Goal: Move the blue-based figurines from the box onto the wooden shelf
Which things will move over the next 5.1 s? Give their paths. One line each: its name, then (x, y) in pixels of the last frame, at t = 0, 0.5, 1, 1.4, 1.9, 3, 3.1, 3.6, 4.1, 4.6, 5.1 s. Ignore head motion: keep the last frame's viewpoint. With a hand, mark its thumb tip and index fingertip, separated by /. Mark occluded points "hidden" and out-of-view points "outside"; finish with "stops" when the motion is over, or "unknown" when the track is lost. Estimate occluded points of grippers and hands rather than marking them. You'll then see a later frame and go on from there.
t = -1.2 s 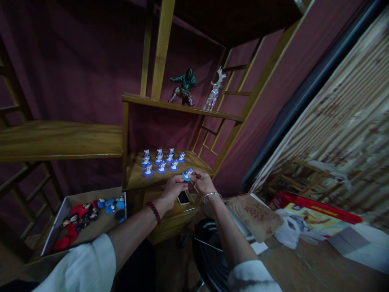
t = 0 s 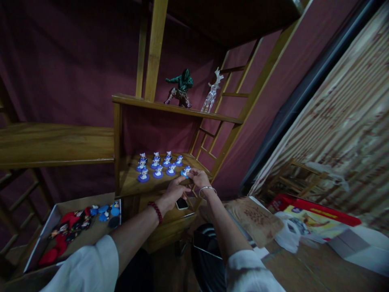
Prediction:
left hand: (192, 190)/(187, 177) (193, 185)/(189, 174) (190, 186)/(193, 177) (188, 188)/(186, 178) (190, 189)/(186, 177) (189, 189)/(184, 175) (189, 189)/(184, 175) (188, 192)/(184, 176) (184, 193)/(187, 182) (173, 210)/(179, 194) (151, 224)/(158, 209)
right hand: (186, 173)/(187, 175) (186, 171)/(185, 171) (185, 171)/(185, 171) (185, 170)/(185, 170) (185, 169)/(185, 168) (184, 171)/(185, 170) (185, 171)/(185, 170) (185, 172)/(185, 168) (191, 171)/(191, 168) (177, 192)/(177, 190) (154, 209)/(155, 207)

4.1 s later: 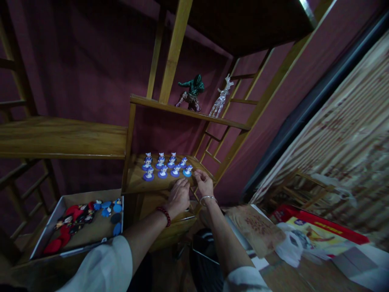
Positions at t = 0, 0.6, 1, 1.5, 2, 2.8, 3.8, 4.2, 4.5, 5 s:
round blue figurine base: (116, 218) (116, 218) (116, 218) (116, 218) (116, 218) hidden (102, 226) stops
left hand: (187, 195)/(191, 184) (177, 210)/(183, 196) (155, 222)/(161, 209) (120, 236)/(128, 231) (100, 231)/(107, 229) (89, 230)/(95, 230) (92, 227)/(99, 220) (91, 226)/(98, 224) stops
right hand: (195, 174)/(196, 171) (181, 193)/(181, 192) (158, 208)/(158, 206) (130, 226)/(127, 223) (113, 226)/(109, 222) (111, 223)/(109, 225) (104, 219)/(101, 220) (100, 219)/(98, 218) (101, 219)/(99, 218) (102, 213)/(102, 207)

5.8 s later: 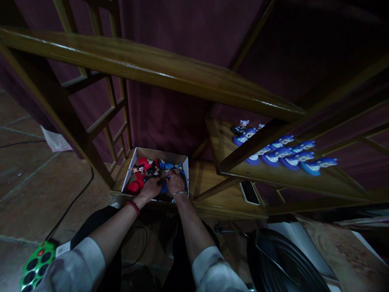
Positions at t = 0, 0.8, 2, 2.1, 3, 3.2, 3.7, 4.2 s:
round blue figurine base: (164, 187) (164, 188) (166, 186) (165, 186) (164, 181) stops

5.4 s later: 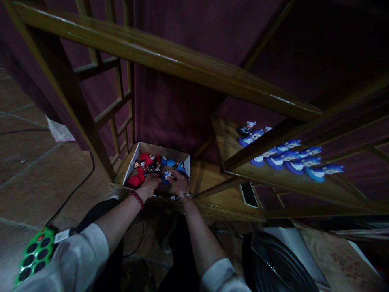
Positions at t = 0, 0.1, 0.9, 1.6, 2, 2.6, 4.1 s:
blue cartoon mouse figurine: (170, 176) (170, 176) (171, 176) (174, 167) stops
round blue figurine base: (165, 180) (165, 181) (167, 180) (168, 168) stops
right hand: (168, 178)/(168, 172) (168, 178)/(168, 172) (170, 177)/(169, 172) (175, 170)/(175, 163) stops

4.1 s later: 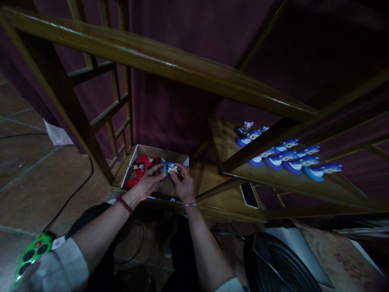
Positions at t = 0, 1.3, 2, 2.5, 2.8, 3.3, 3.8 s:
blue cartoon mouse figurine: (172, 169) (172, 169) (171, 171) (170, 172) (171, 174) (168, 178) (167, 180)
round blue figurine base: (166, 170) (166, 171) (166, 174) (166, 175) (166, 176) (165, 183) (165, 185)
left hand: (167, 173)/(168, 165) (166, 174)/(168, 167) (167, 177)/(168, 169) (167, 177)/(169, 170) (166, 179)/(168, 173) (163, 185)/(167, 179) (161, 185)/(164, 182)
right hand: (172, 172)/(174, 165) (173, 173)/(173, 166) (172, 175)/(170, 168) (172, 175)/(170, 169) (171, 176)/(168, 170) (168, 181)/(165, 175) (168, 183)/(165, 177)

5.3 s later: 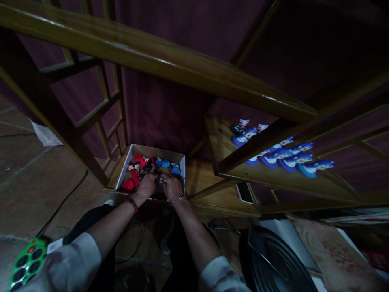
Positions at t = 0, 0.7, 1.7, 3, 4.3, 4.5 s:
blue cartoon mouse figurine: (162, 180) (162, 179) (162, 178) (162, 173) (186, 200) (195, 206)
round blue figurine base: (160, 187) (160, 186) (159, 183) (159, 175) (183, 202) (192, 208)
left hand: (154, 183)/(161, 180) (154, 183)/(160, 179) (160, 185)/(161, 178) (162, 178)/(160, 172) (187, 208)/(182, 198) (197, 214)/(192, 204)
right hand: (165, 183)/(159, 179) (165, 182)/(160, 177) (163, 180)/(162, 174) (163, 179)/(164, 170) (184, 212)/(186, 196) (193, 219)/(195, 202)

